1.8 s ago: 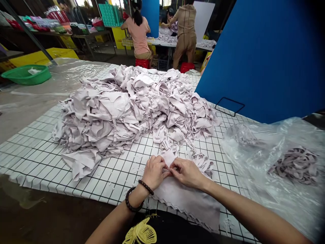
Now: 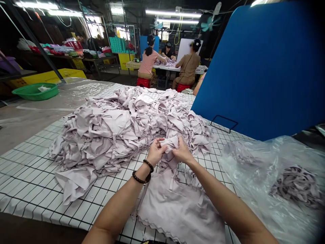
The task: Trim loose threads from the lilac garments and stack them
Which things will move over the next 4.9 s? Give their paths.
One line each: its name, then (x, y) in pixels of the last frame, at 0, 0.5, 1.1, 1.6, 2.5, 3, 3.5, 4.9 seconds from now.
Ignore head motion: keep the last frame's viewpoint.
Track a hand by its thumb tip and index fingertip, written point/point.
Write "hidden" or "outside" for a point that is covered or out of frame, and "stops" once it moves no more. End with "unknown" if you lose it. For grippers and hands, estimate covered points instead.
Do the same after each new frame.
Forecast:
lilac scalloped camisole top: (170, 145) (170, 147) (173, 136) (174, 147) (168, 152) (169, 151) (163, 145) (193, 138)
left hand: (168, 145)/(164, 139) (157, 139)/(154, 135) (167, 130)/(165, 128) (162, 149)/(159, 147) (168, 141)/(167, 146) (172, 138)/(173, 133) (158, 112)/(159, 117) (160, 118)/(157, 117)
right hand: (174, 149)/(174, 141) (185, 144)/(185, 142) (177, 137)/(176, 136) (197, 141)/(194, 138) (177, 153)/(172, 149) (178, 137)/(180, 139) (182, 171)/(174, 164) (241, 140)/(233, 139)

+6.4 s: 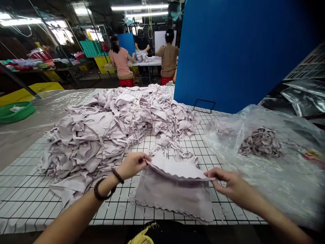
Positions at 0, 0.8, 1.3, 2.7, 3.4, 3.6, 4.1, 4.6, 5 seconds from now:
lilac scalloped camisole top: (177, 169) (175, 188) (171, 186) (173, 184) (174, 185) (173, 185) (173, 186) (171, 186) (170, 187)
left hand: (146, 160)/(151, 160) (139, 196)/(144, 195) (198, 191)/(203, 181) (189, 168)/(193, 172) (188, 179)/(185, 176) (186, 182)/(185, 178) (188, 182)/(186, 181) (187, 182)/(184, 182) (186, 183)/(184, 183)

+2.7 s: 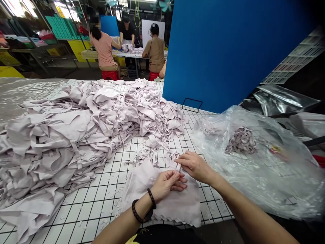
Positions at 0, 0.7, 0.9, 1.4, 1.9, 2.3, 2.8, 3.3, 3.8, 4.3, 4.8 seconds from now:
left hand: (179, 174)/(183, 177) (178, 185)/(175, 181) (176, 188)/(174, 183) (178, 188)/(175, 186) (177, 188)/(173, 188) (176, 188)/(173, 189) (176, 188)/(173, 188) (177, 188)/(178, 180) (152, 176)/(157, 169) stops
right hand: (183, 164)/(174, 162) (180, 175)/(181, 178) (179, 179)/(179, 183) (178, 182)/(179, 186) (178, 183)/(178, 187) (178, 185)/(178, 188) (183, 181)/(182, 184) (183, 160)/(184, 156) (141, 157)/(150, 159) (145, 141)/(147, 142) (153, 123)/(151, 125)

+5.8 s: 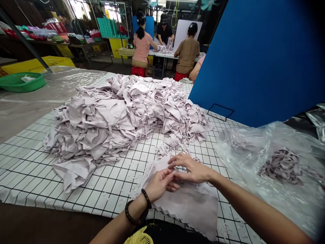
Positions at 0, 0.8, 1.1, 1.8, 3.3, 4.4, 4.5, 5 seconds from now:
lilac scalloped camisole top: (183, 195) (182, 196) (181, 195) (181, 196) (178, 188) stops
lilac scalloped camisole top: hidden hidden hidden hidden (158, 116) (177, 139) (176, 139) (173, 146)
left hand: (176, 173)/(177, 176) (171, 179)/(167, 175) (170, 179)/(166, 178) (169, 179)/(166, 175) (169, 176)/(171, 169) (176, 139)/(177, 137) (170, 136)/(173, 139) (154, 136)/(156, 133)
right hand: (175, 176)/(170, 171) (171, 173)/(171, 177) (171, 174)/(171, 177) (176, 160)/(172, 162) (160, 123)/(159, 121) (185, 119)/(184, 122) (189, 118)/(189, 120) (192, 146)/(187, 141)

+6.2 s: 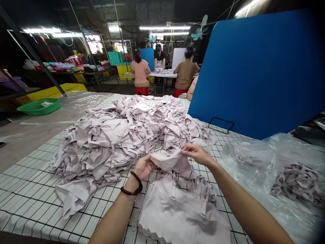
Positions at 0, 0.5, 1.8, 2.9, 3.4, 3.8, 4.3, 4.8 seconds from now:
lilac scalloped camisole top: (170, 161) (186, 153) (192, 144) (178, 152) (163, 139) (175, 147) (205, 119) (203, 129)
left hand: (151, 154)/(154, 156) (167, 147)/(170, 144) (167, 151)/(158, 152) (190, 133)/(181, 136) (154, 103)/(154, 109) (155, 123)/(148, 123) (165, 99)/(165, 98) (169, 110)/(169, 105)
right hand: (183, 152)/(184, 154) (201, 141)/(200, 140) (236, 122)/(232, 123) (191, 142)/(185, 135) (193, 157)/(192, 157) (208, 156)/(212, 157) (257, 116)/(258, 119) (241, 127)/(244, 124)

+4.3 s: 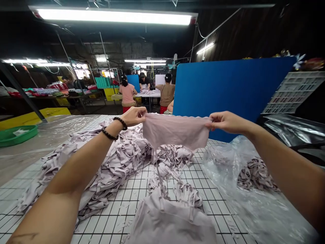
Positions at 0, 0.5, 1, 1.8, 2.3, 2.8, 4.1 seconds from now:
lilac scalloped camisole top: (176, 131) (178, 139) (180, 176) (176, 234) (175, 232) stops
left hand: (145, 119)/(145, 118) (151, 127)/(150, 123) (146, 166)/(150, 164) (135, 243)/(141, 243) (156, 224)/(160, 215) (154, 208)/(154, 204) (196, 232)/(201, 219)
right hand: (206, 126)/(210, 127) (202, 135)/(205, 132) (210, 183)/(209, 181) outside (198, 238)/(195, 233) (199, 220)/(201, 224) (204, 187)/(200, 182)

